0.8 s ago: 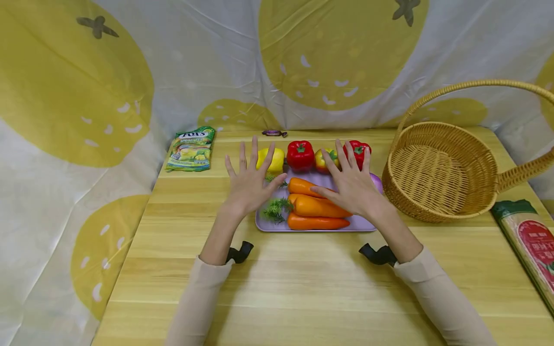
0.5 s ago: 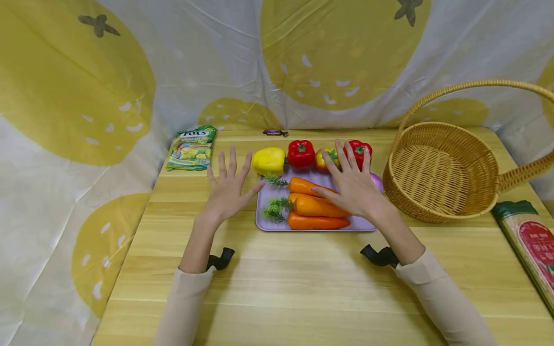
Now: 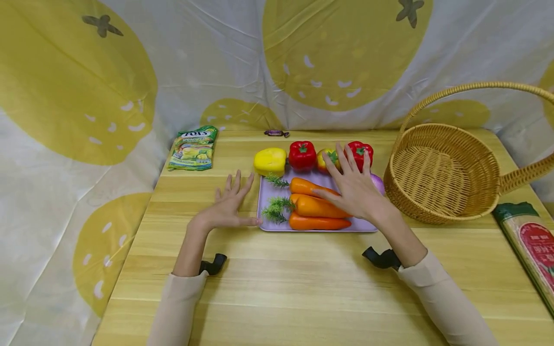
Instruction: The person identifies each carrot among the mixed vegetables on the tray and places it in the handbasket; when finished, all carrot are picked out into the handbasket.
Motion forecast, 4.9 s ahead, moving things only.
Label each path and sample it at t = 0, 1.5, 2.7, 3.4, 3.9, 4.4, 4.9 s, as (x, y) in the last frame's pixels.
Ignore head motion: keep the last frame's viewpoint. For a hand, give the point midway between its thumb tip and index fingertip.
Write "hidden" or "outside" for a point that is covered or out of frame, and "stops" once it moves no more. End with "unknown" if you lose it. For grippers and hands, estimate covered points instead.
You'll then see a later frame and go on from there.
orange carrot with green top: (320, 208) (320, 208) (329, 199) (412, 159) (453, 152) (459, 153) (446, 159)
right hand: (314, 172) (299, 207) (312, 196) (392, 152) (430, 143) (431, 143) (423, 147)

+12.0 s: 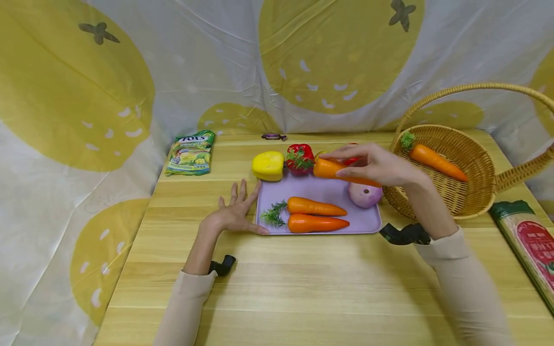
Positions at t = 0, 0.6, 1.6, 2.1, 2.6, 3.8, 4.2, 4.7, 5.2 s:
orange carrot with green top: (344, 172) (411, 156) (452, 159) (439, 164) (436, 170) (429, 173) stops
right hand: (325, 167) (394, 147) (428, 149) (417, 153) (414, 161) (412, 161) (412, 161) (413, 161) (421, 150)

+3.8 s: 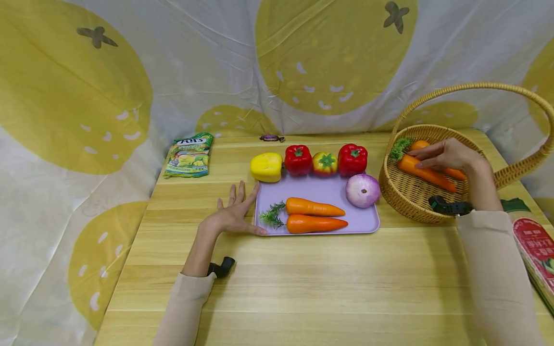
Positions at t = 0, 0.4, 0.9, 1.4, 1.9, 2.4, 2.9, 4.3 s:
right hand: (408, 161) (408, 161) (409, 160) (417, 150) (396, 156) (331, 179) (293, 194) (289, 205)

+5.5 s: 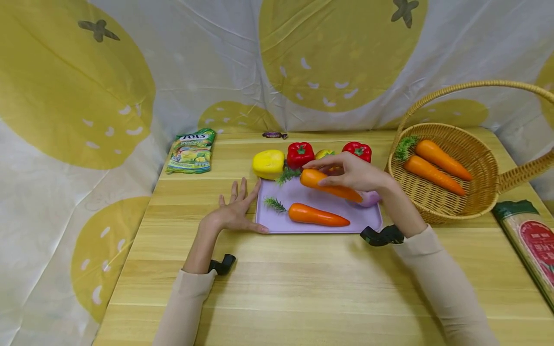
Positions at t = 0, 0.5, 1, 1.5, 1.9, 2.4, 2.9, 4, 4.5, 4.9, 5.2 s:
orange carrot with green top: (329, 185) (376, 166) (437, 155) (451, 164) (446, 170) (440, 177) (431, 189) stops
right hand: (306, 177) (357, 156) (420, 140) (430, 151) (423, 158) (418, 167) (414, 172) (413, 173) (401, 162) (346, 179) (312, 196)

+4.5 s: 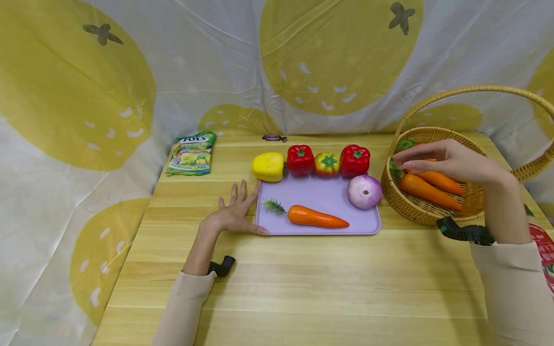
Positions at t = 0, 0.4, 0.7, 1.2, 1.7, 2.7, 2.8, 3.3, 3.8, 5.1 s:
darker orange carrot with green top: (316, 217) (316, 217) (316, 217) (316, 217) (315, 219) (315, 219) (315, 218) (322, 209) (381, 171) (431, 178)
right hand: (398, 164) (345, 181) (311, 197) (293, 209) (291, 213) (291, 213) (291, 213) (299, 201) (361, 163) (411, 167)

